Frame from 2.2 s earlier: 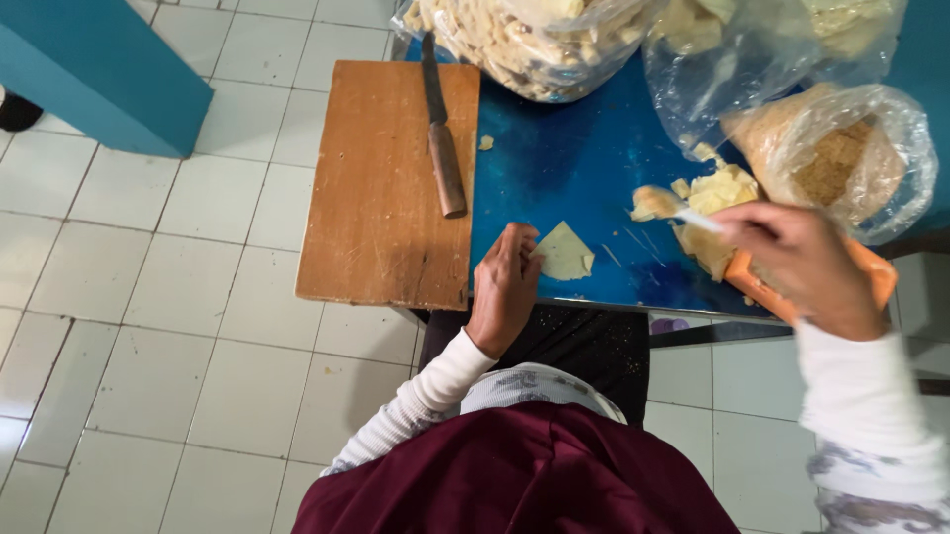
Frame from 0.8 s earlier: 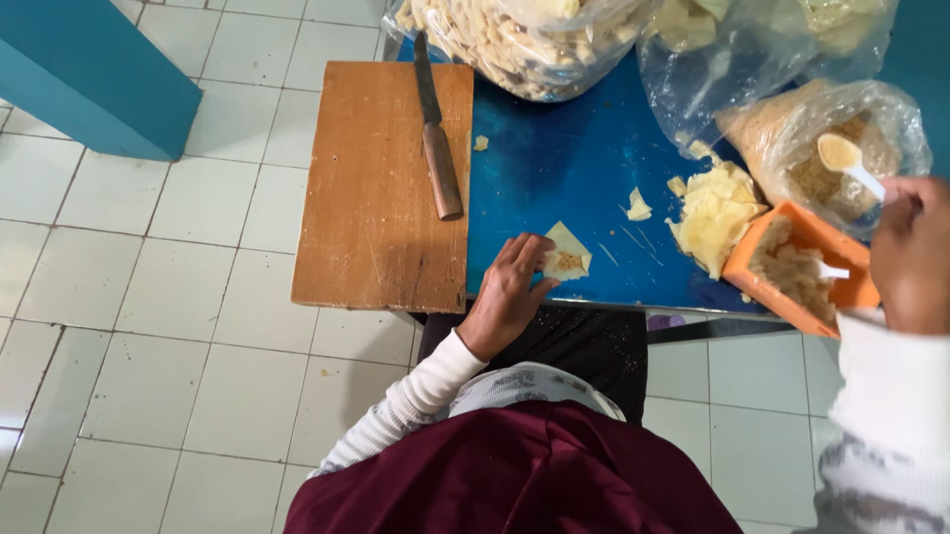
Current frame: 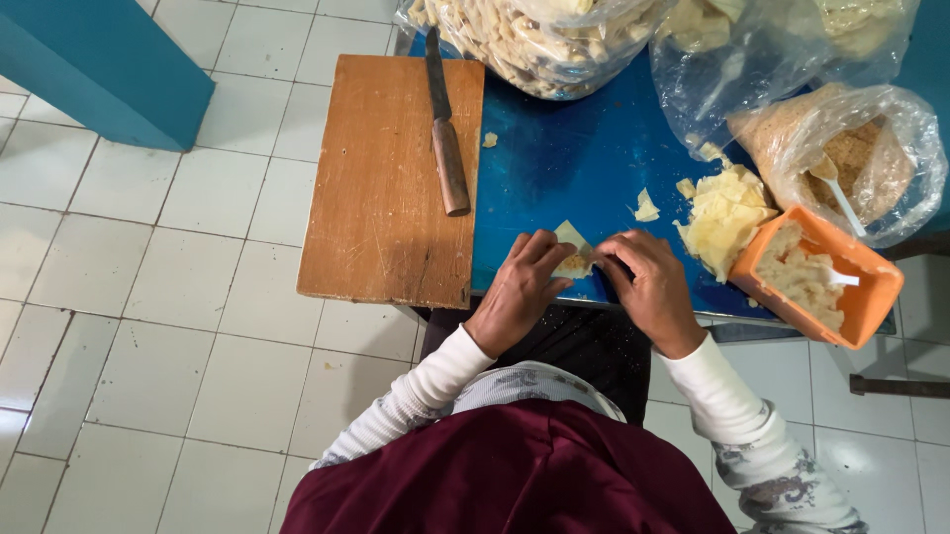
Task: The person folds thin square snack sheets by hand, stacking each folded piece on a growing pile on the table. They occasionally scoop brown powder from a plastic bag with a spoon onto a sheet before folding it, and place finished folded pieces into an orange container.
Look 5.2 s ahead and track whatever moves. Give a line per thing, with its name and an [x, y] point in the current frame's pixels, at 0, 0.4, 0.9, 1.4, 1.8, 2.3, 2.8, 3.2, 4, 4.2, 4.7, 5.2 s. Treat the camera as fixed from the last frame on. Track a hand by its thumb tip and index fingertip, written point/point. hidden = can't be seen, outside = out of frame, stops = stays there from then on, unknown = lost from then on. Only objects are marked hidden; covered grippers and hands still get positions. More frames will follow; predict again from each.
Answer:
small pale pastry sheet: [572, 252] [569, 251] [572, 243] [571, 245] [571, 243] [568, 242] [564, 231] [561, 225] hidden hidden hidden hidden
left hand: [569, 287]/[575, 249] [572, 285]/[564, 244] [559, 256]/[563, 252] [567, 265]/[563, 252] [565, 254]/[562, 251] [565, 252]/[563, 243] [551, 241]/[557, 222] [540, 232]/[548, 213] [541, 222]/[522, 181] [542, 221]/[524, 180] [555, 224]/[541, 183] [551, 215]/[540, 180]
right hand: [598, 260]/[600, 252] [588, 277]/[587, 257] [588, 245]/[593, 242] [576, 259]/[578, 245] [576, 250]/[578, 244] [577, 247]/[578, 239] [591, 249]/[571, 220] [581, 240]/[569, 219] unknown

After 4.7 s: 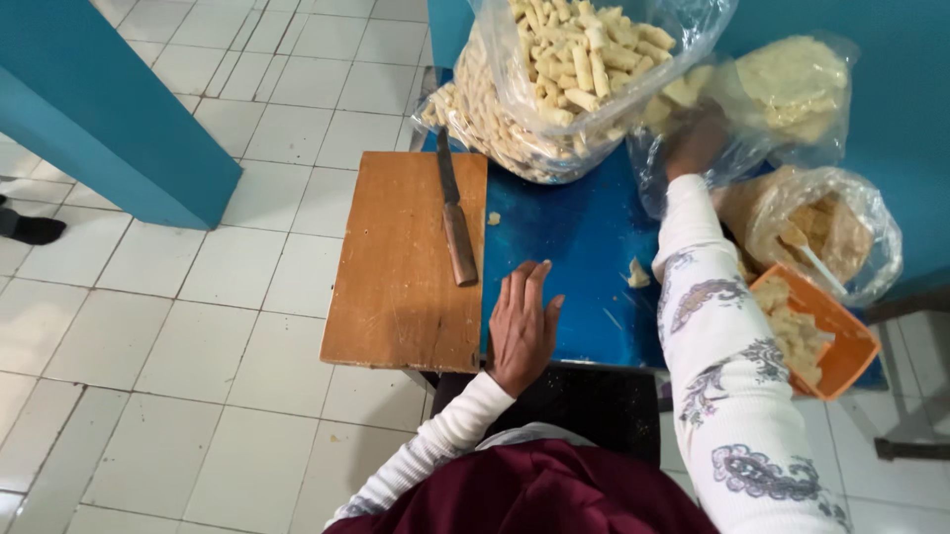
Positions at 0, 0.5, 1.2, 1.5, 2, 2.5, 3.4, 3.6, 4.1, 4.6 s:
thin yellow pastry sheet bundle: hidden [696, 146] [585, 307] [565, 292] [564, 306] [547, 298] [561, 290] stops
thin yellow pastry sheet: hidden hidden hidden hidden hidden [619, 240] [582, 251] stops
thin yellow pastry sheet: hidden hidden hidden hidden hidden hidden hidden [579, 283] [572, 258] [578, 264]
left hand: [559, 295]/[545, 261] [555, 287]/[543, 257] [564, 305]/[567, 304] [549, 300]/[565, 300] [563, 301]/[558, 298] [540, 294]/[537, 295] [560, 289]/[553, 289] [559, 288]/[552, 289] [546, 292]/[538, 294] [552, 290]/[545, 294]
right hand: [694, 60]/[704, 33] [709, 130]/[720, 102] [602, 305]/[621, 279] [572, 304]/[585, 293] [582, 301]/[574, 298] [626, 244]/[621, 239] [589, 285]/[581, 285] [591, 282]/[590, 281] [585, 263]/[586, 261] [582, 282]/[582, 269]

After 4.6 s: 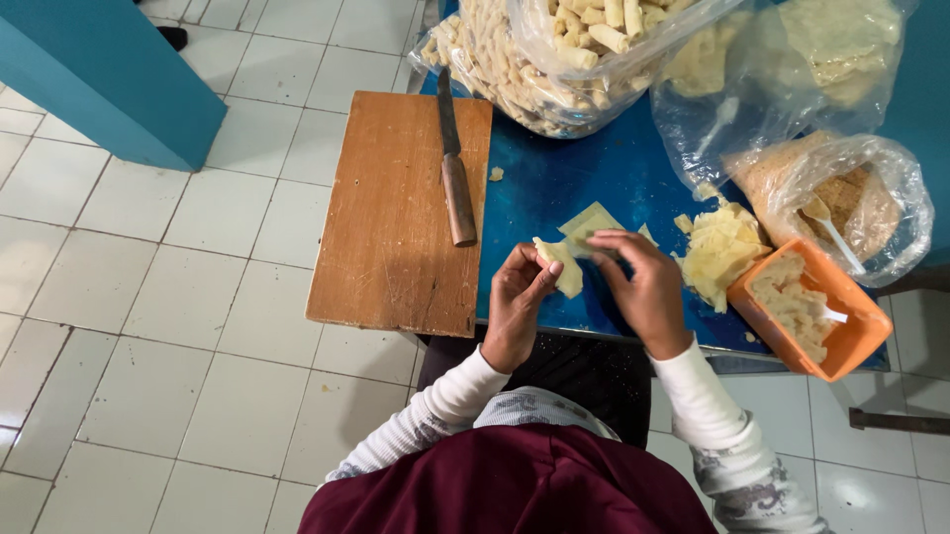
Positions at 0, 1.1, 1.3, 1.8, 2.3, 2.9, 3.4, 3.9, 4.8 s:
thin yellow pastry sheet bundle: [560, 266] [562, 276] [556, 280] [561, 278] [591, 282] [596, 258] stops
thin yellow pastry sheet: hidden [625, 238] [596, 231] [599, 239] [599, 239] hidden hidden hidden hidden
left hand: [557, 264]/[549, 268] [567, 277]/[540, 252] [559, 275]/[533, 251] [557, 274]/[534, 253] [579, 279]/[559, 258] [584, 273]/[594, 242] [584, 289]/[589, 260] stops
right hand: [590, 257]/[592, 243] [639, 241]/[638, 236] [613, 240]/[612, 237] [597, 267]/[595, 253] [611, 274]/[614, 271] [613, 242]/[615, 235] [819, 305]/[812, 287] [755, 345]/[790, 313] [733, 321]/[769, 290]

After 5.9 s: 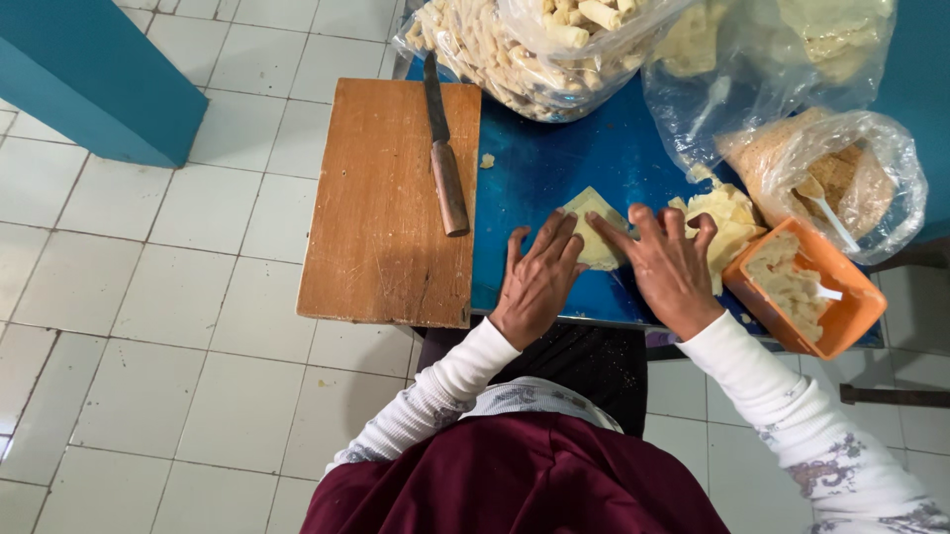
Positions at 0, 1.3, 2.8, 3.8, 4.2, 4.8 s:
white plastic spoon: [825, 208] [825, 208] [829, 205] [862, 219] [853, 211] [619, 255]
right hand: [645, 239]/[592, 215] [659, 229]/[608, 196] [850, 224]/[850, 223] [891, 228]/[889, 217] [890, 231]/[884, 222] [655, 256]/[652, 252]

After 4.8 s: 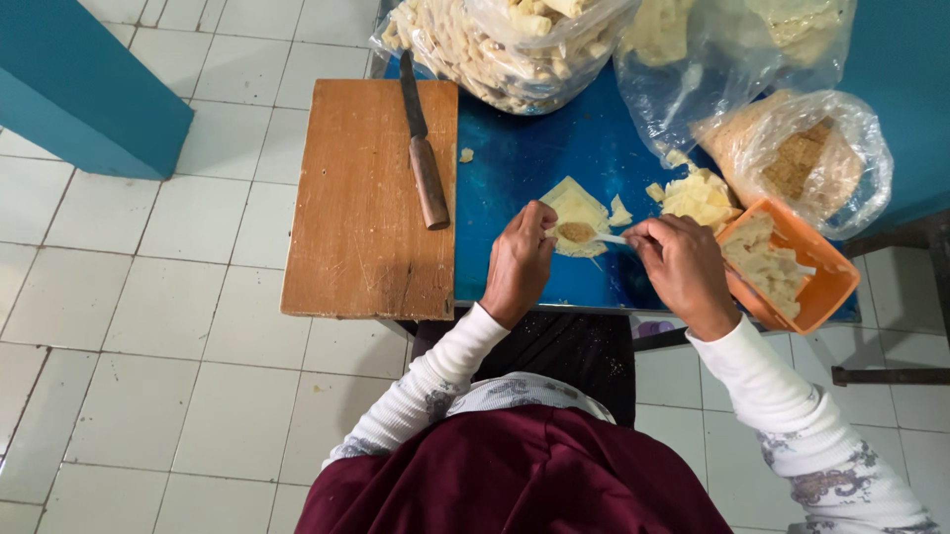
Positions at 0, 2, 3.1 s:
white plastic spoon: [597, 236] [798, 194] [798, 194]
left hand: [548, 237]/[547, 219] [539, 235]/[542, 200] [566, 247]/[566, 228]
right hand: [633, 236]/[630, 232] [638, 239]/[640, 224] [588, 229]/[589, 226]

